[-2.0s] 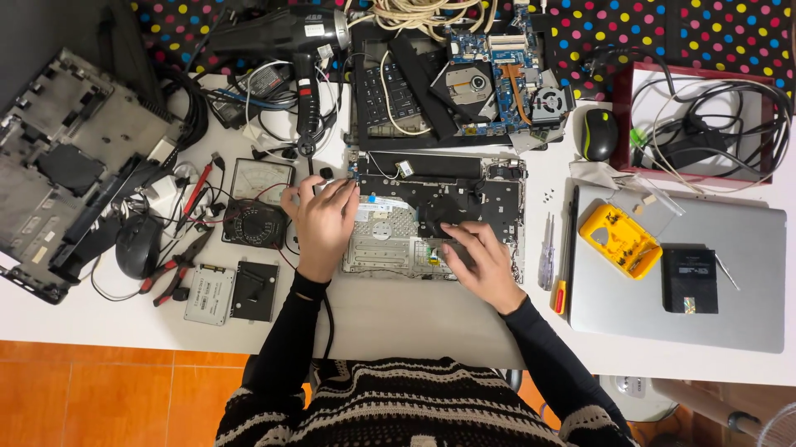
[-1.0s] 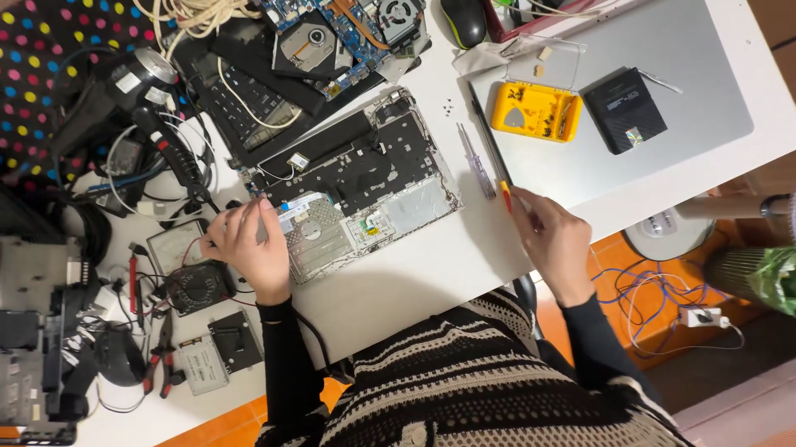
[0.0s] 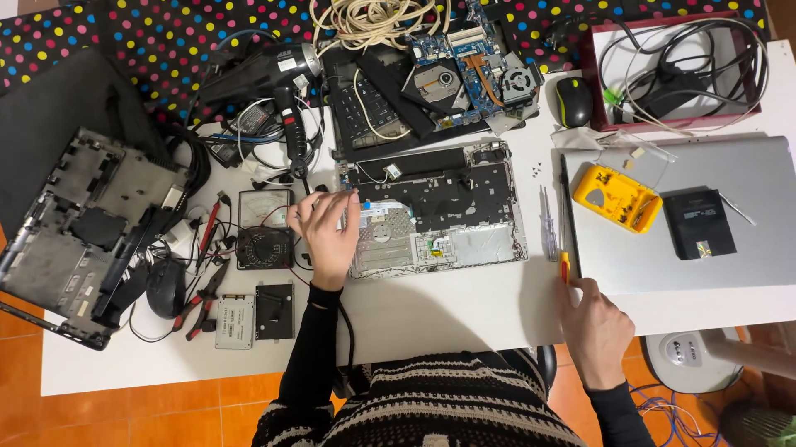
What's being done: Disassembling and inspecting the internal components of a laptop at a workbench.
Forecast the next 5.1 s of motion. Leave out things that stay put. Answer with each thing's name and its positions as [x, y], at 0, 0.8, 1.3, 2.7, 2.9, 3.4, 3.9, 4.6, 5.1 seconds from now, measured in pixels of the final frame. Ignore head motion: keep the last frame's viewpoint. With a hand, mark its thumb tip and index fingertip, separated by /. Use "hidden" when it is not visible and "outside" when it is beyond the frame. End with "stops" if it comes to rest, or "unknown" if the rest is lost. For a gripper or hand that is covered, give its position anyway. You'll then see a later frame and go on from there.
yellow and red screwdriver: [563, 246] [610, 246] [672, 175] [736, 114] [741, 102] [713, 77] [721, 73] [732, 66] [762, 49]
left hand: [357, 198]/[354, 194] [356, 196]/[352, 191] [353, 193]/[349, 191] [344, 194]/[343, 190] [344, 191]/[343, 185] [339, 184]/[336, 178] [481, 155]/[476, 150] [493, 138]/[497, 138] [485, 134]/[497, 134]
right hand: [564, 281]/[579, 285] [640, 271]/[658, 275] [748, 186]/[709, 173] [791, 125]/[746, 119] outside/[744, 107] outside/[760, 89] outside/[753, 84] outside/[783, 73] outside/[779, 65]

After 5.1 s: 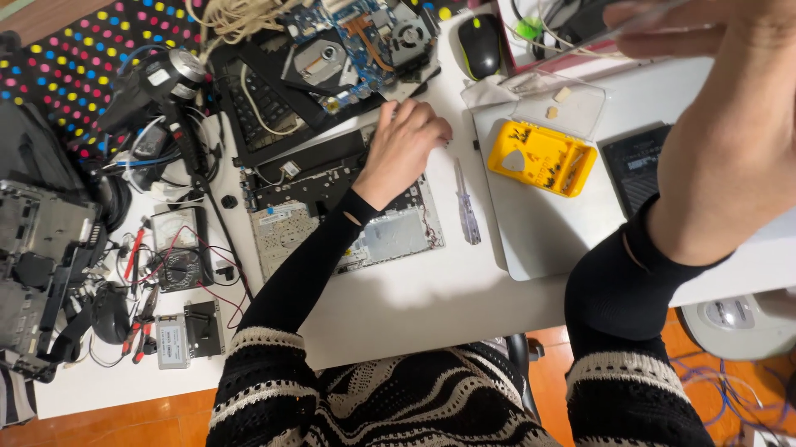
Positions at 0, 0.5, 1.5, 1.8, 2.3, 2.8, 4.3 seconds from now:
yellow and red screwdriver: [665, 7] [669, 19] [675, 43] [594, 107] [520, 146] [474, 178] [422, 203]
tiny screw: hidden hidden [334, 185] [293, 182] [310, 189] [305, 199] [313, 189]
left hand: [433, 141]/[446, 139] [427, 139]/[445, 138] [332, 190]/[333, 185] [287, 192]/[291, 187] [291, 190]/[316, 189] [280, 197]/[314, 193] [294, 198]/[324, 191]

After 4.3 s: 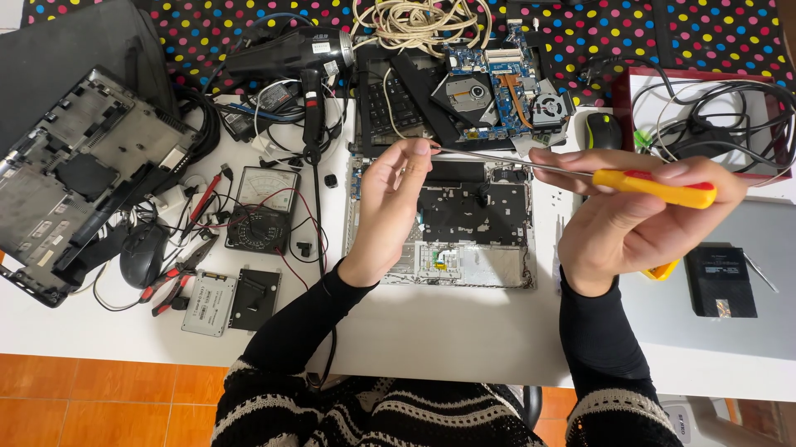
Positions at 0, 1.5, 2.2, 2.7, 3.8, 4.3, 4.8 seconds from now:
yellow and red screwdriver: [585, 175] [378, 96] [374, 103] [370, 111] [365, 117] [361, 120] [360, 123]
tiny screw: [438, 149] [365, 159] [359, 152] hidden hidden hidden hidden
left hand: [425, 149]/[439, 156] [359, 164]/[371, 163] [354, 176]/[347, 162] [352, 191]/[358, 183] [355, 195]/[357, 189] [363, 191]/[354, 189] [363, 192]/[354, 189]
right hand: [648, 200]/[665, 176] [376, 89]/[395, 57] [374, 93]/[387, 71] [363, 102]/[380, 83] [355, 111]/[369, 79] [355, 112]/[353, 78] [348, 115]/[351, 76]

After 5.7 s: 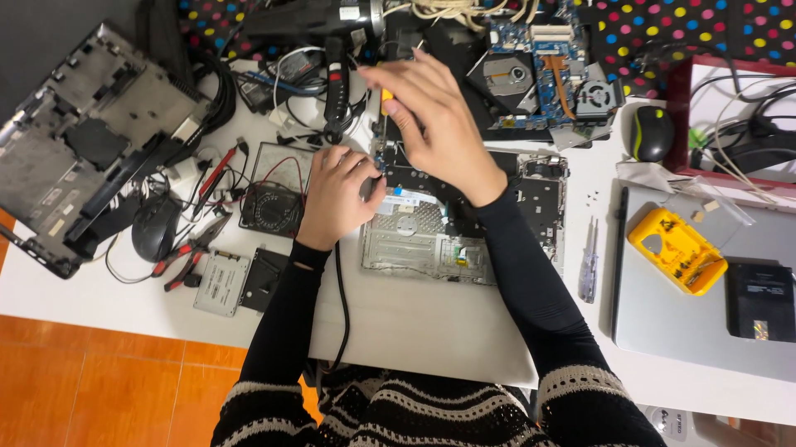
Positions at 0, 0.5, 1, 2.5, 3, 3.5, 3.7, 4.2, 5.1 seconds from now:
yellow and red screwdriver: [386, 117] [389, 117] [389, 110] [384, 112] [381, 109] [385, 104] [389, 104] [401, 92] [434, 77]
left hand: [383, 180]/[374, 177] [384, 180]/[375, 177] [385, 180]/[375, 176] [380, 180]/[370, 165] [380, 184]/[370, 158] [373, 181]/[369, 151] [374, 181]/[368, 150] [379, 184]/[368, 150] [374, 176]/[374, 151]
right hand: [381, 107]/[368, 78] [378, 113]/[366, 85] [378, 114]/[365, 75] [378, 110]/[363, 76] [378, 106]/[368, 74] [382, 99]/[375, 64] [387, 94]/[383, 56] [403, 77]/[410, 64] [445, 67]/[455, 29]

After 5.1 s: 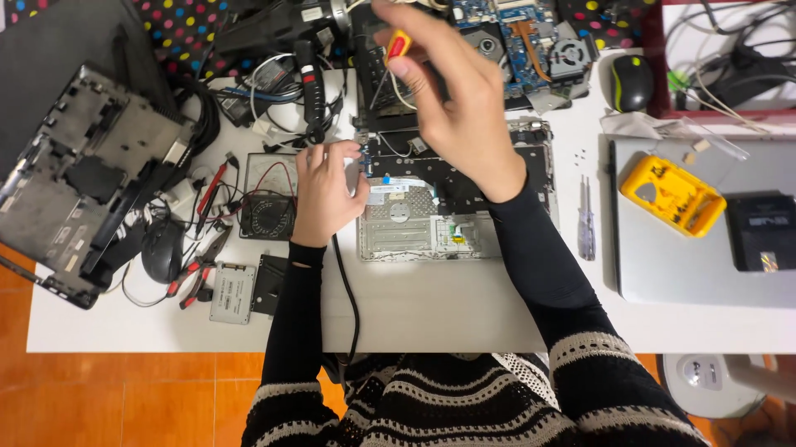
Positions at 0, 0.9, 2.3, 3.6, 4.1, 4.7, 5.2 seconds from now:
yellow and red screwdriver: [387, 68] [771, 119] [757, 141] [748, 145] [742, 143] [720, 139] [718, 137]
right hand: [396, 57]/[396, 17] outside [789, 147]/outside [783, 156]/[788, 159] [790, 156]/[759, 160] [783, 177]/[745, 175] [790, 176]/[747, 174]

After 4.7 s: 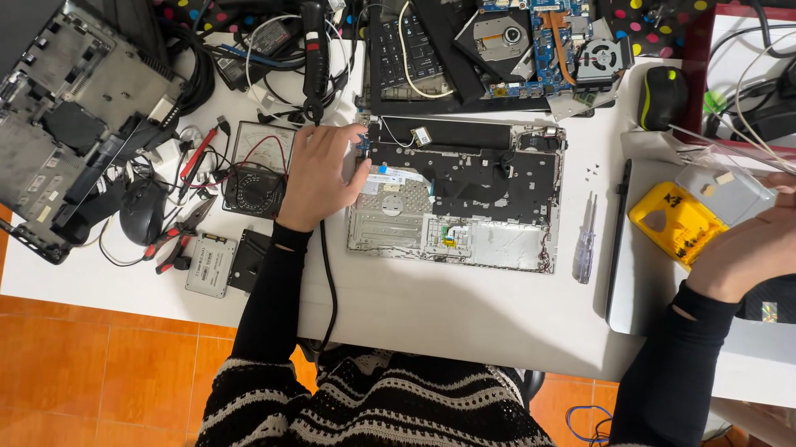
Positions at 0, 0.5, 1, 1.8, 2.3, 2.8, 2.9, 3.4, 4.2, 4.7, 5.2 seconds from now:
yellow and red screwdriver: [752, 159] [751, 157] [758, 146] [701, 250] [632, 255] [627, 259] [632, 246] [622, 246] stops
white ribbon cable with blue tab: [408, 174] [408, 174] [408, 174] [423, 170] [434, 173] [431, 171] [431, 170] [412, 143] [415, 136] [417, 137] [410, 152]
left hand: [366, 161]/[361, 131] [368, 159]/[367, 139] [391, 176]/[395, 158] [407, 173]/[405, 161] [416, 174]/[412, 164] [413, 176]/[410, 164] [414, 175]/[411, 162] [401, 149]/[401, 128] [382, 138]/[379, 129] [380, 136]/[381, 129] [382, 143]/[376, 128]
right hand: outside/[770, 200] outside/[773, 200] outside/[788, 193] [692, 250]/[705, 251] [621, 269]/[628, 255] [616, 279]/[623, 254] [616, 269]/[629, 242] [407, 154]/[413, 118] [401, 136]/[404, 130] [397, 139]/[402, 132] [389, 150]/[394, 144]

